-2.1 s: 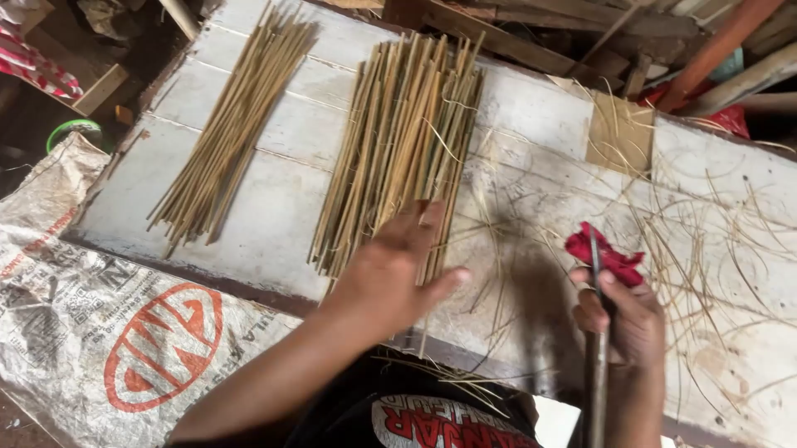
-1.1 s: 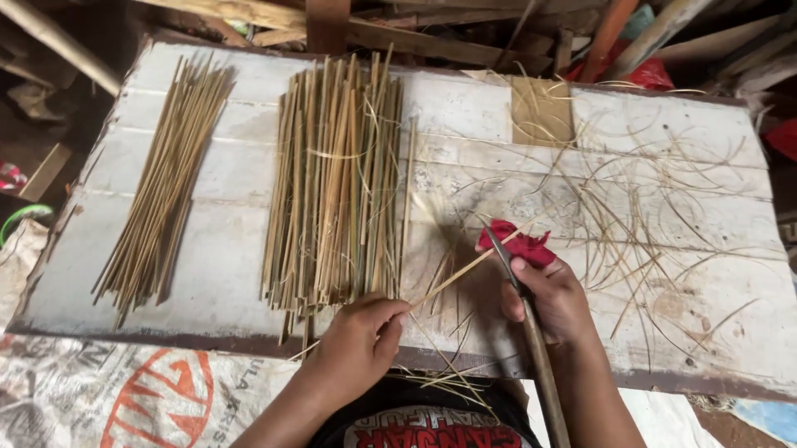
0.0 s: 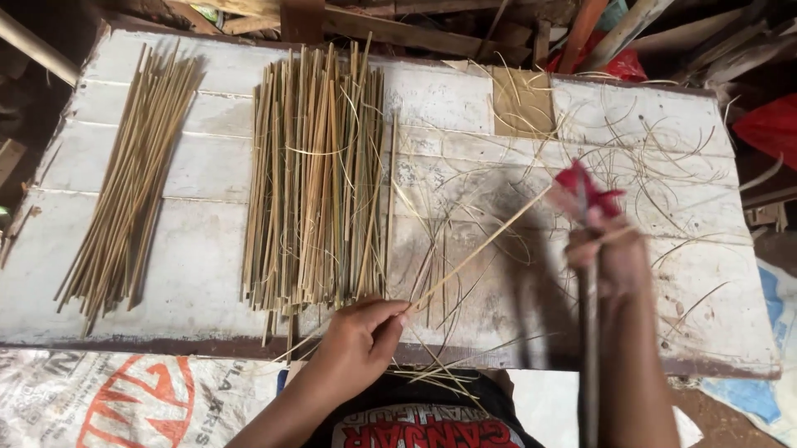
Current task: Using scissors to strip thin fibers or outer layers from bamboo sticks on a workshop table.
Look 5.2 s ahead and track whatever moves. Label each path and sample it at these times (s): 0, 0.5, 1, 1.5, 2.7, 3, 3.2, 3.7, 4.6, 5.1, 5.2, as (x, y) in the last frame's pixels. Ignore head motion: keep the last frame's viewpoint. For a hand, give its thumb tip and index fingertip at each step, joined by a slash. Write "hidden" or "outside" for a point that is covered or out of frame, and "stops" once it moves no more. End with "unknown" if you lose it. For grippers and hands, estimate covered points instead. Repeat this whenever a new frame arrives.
long-handled knife: (589, 299) (545, 317) (524, 329) (468, 349) (558, 307) (504, 333) (524, 314) (563, 303) (518, 326) (486, 332) (462, 350)
thin bamboo stick: (442, 283) (436, 292) (430, 290) (411, 293) (416, 300) (416, 295) (415, 291) (419, 289) (397, 295) (362, 328) (364, 328)
left hand: (403, 320)/(412, 304) (408, 325)/(419, 321) (396, 324)/(404, 322) (400, 311)/(403, 306) (377, 325)/(378, 328) (385, 317)/(387, 316) (384, 316)/(384, 317) (374, 317)/(376, 321) (359, 311)/(363, 325) (397, 306)/(400, 303) (397, 306)/(401, 307)
right hand: (587, 212)/(577, 185) (516, 252)/(508, 202) (507, 262)/(499, 242) (474, 277)/(457, 258) (528, 239)/(514, 202) (471, 270)/(454, 251) (495, 246)/(480, 220) (542, 224)/(535, 195) (490, 260)/(487, 259) (450, 272)/(437, 249) (436, 291)/(423, 257)

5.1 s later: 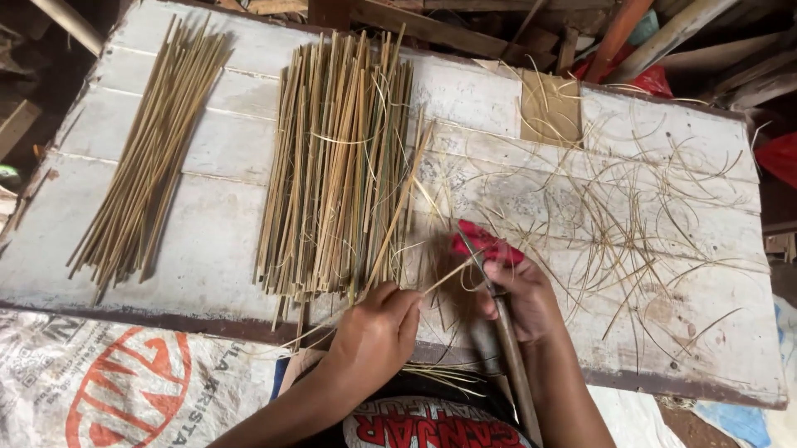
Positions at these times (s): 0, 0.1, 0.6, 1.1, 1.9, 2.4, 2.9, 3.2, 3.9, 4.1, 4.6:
long-handled knife: (507, 336) (480, 352) (520, 344) (569, 331) (552, 336) (527, 340) (581, 324) (508, 356) (579, 315) (497, 357) (504, 356)
thin bamboo stick: (380, 321) (382, 321) (388, 333) (416, 305) (443, 275) (420, 303) (427, 316) stops
left hand: (417, 302)/(419, 299) (417, 302)/(420, 304) (427, 311)/(429, 318) (427, 300)/(430, 314) (392, 293)/(404, 285) (413, 315)/(424, 304) (409, 328)/(415, 329) (412, 324)/(419, 325) (410, 329)/(423, 312) (414, 329)/(427, 313) (415, 330)/(428, 322)
right hand: (475, 273)/(461, 248) (458, 290)/(446, 255) (492, 281)/(480, 262) (560, 273)/(546, 232) (545, 267)/(519, 252) (495, 261)/(485, 241) (556, 236)/(557, 214) (474, 287)/(459, 257) (578, 222)/(559, 180) (467, 297)/(446, 275) (476, 294)/(456, 277)

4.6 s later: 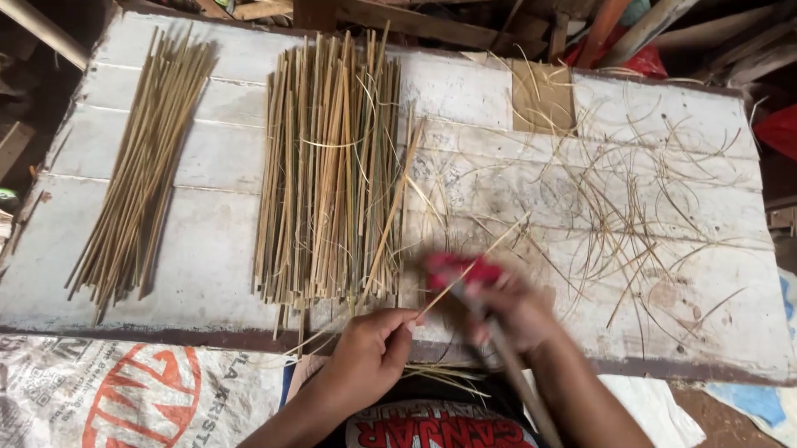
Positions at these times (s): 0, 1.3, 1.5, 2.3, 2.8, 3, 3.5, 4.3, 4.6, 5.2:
long-handled knife: (503, 351) (522, 341) (526, 329) (526, 326) (521, 324) (470, 348) (462, 289) (448, 229) (546, 277) (570, 334)
thin bamboo stick: (421, 314) (409, 328) (412, 317) (369, 340) (360, 335) (360, 331) (319, 266) (143, 216) (178, 223) (178, 223)
thin bamboo stick: (397, 202) (397, 202) (397, 202) (397, 202) (397, 202) (397, 202) (397, 202) (397, 202) (399, 201) (435, 240)
left hand: (412, 329)/(425, 320) (400, 344)/(424, 316) (400, 333)/(423, 317) (399, 321)/(408, 318) (399, 313)/(403, 317) (398, 306)/(404, 312) (330, 268)/(337, 258) (172, 147)/(129, 125) (358, 247)/(372, 249) (434, 254)/(437, 251)
right hand: (472, 290)/(452, 274) (488, 274)/(473, 261) (497, 259)/(480, 224) (490, 255)/(470, 227) (497, 263)/(477, 237) (440, 299)/(421, 282) (395, 200)/(385, 186) (383, 133)/(372, 114) (534, 217)/(515, 200) (564, 267)/(534, 234)

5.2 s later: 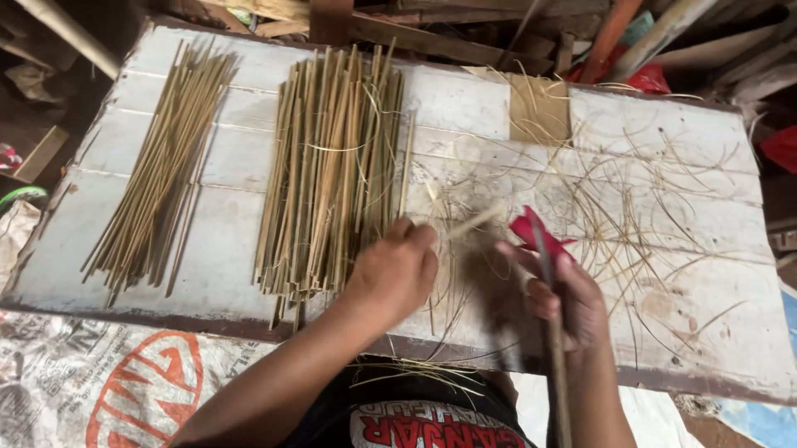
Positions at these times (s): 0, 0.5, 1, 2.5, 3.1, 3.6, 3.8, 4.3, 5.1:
long-handled knife: (555, 333) (491, 344) (475, 353) (465, 348) (549, 318) (578, 311) (462, 351) (468, 348) (548, 313)
thin bamboo stick: (430, 243) (458, 273) (441, 284) (432, 298) (423, 310) (421, 311) (420, 304) (419, 303) (421, 295)
left hand: (425, 251)/(428, 249) (423, 296)/(430, 292) (422, 306)/(427, 308) (406, 319)/(419, 306) (396, 329)/(411, 328) (396, 327)/(405, 318) (401, 320)/(411, 317) (403, 316)/(409, 309) (387, 314)/(394, 312)
right hand: (550, 267)/(524, 237) (464, 279)/(451, 270) (453, 299)/(435, 281) (443, 300)/(422, 277) (516, 246)/(499, 220) (552, 235)/(542, 198) (446, 299)/(433, 274) (449, 302)/(435, 258) (521, 252)/(511, 209)

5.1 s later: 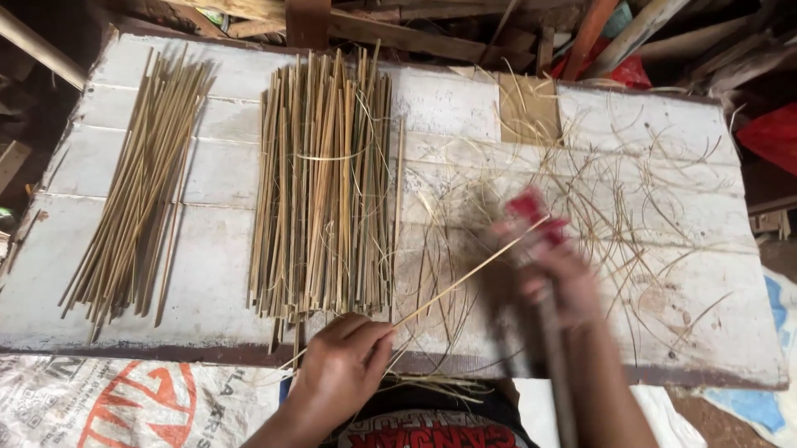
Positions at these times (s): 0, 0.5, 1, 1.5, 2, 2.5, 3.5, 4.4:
long-handled knife: (550, 324) (523, 349) (495, 349) (549, 324) (542, 330) (468, 365) (580, 337) (596, 338)
thin bamboo stick: (421, 309) (416, 308) (404, 314) (416, 306) (397, 313) (363, 354) (339, 381) (375, 253)
bunch of curly bamboo shavings: (436, 383) (436, 383) (436, 383) (436, 383) (436, 383) (436, 383) (443, 387) (476, 193)
left hand: (388, 334)/(396, 331) (383, 327)/(389, 335) (376, 322)/(382, 339) (381, 328)/(385, 334) (370, 324)/(376, 316) (405, 326)/(414, 322) (437, 398)/(417, 356) (459, 235)/(454, 228)
right hand: (522, 263)/(509, 218) (499, 280)/(490, 277) (471, 286)/(459, 252) (523, 260)/(517, 250) (518, 259)/(510, 248) (442, 316)/(418, 282) (581, 278)/(567, 256) (600, 283)/(582, 269)

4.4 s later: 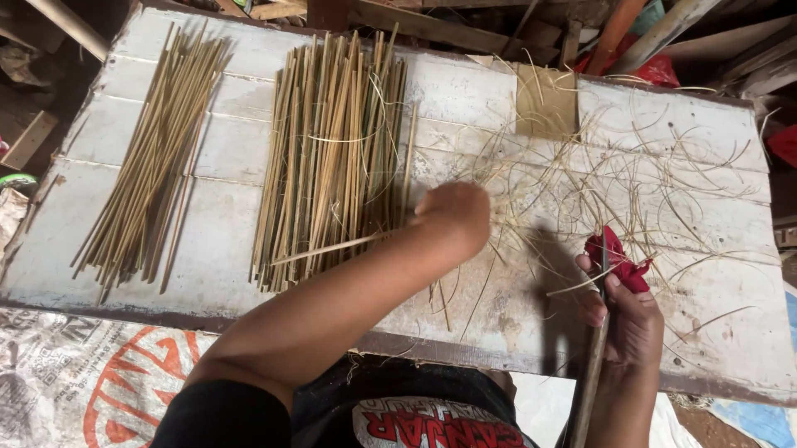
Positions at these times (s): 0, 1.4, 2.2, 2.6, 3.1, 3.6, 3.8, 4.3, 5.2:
long-handled knife: (599, 336) (556, 330) (607, 337) (617, 340) (507, 352) (487, 351) (572, 331) (577, 323) (550, 319)
thin bamboo stick: (380, 236) (450, 249) (527, 247) (542, 241) (464, 276) (440, 290) (429, 305) (431, 305) (414, 297)
bunch of curly bamboo shavings: (486, 180) (513, 155) stops
left hand: (465, 223)/(462, 216) (414, 226)/(452, 230) (422, 266)/(423, 237) (357, 226)/(372, 227) (455, 286)/(458, 283) (426, 305)/(433, 305) (418, 315)/(424, 316) (412, 325)/(426, 304) (403, 311)/(409, 309)
right hand: (607, 281)/(591, 266) (560, 263)/(548, 234) (623, 274)/(623, 273) (630, 279)/(632, 273) (498, 283)/(486, 272) (478, 291)/(472, 255) (553, 245)/(532, 211) (560, 238)/(552, 218) (526, 258)/(515, 231)

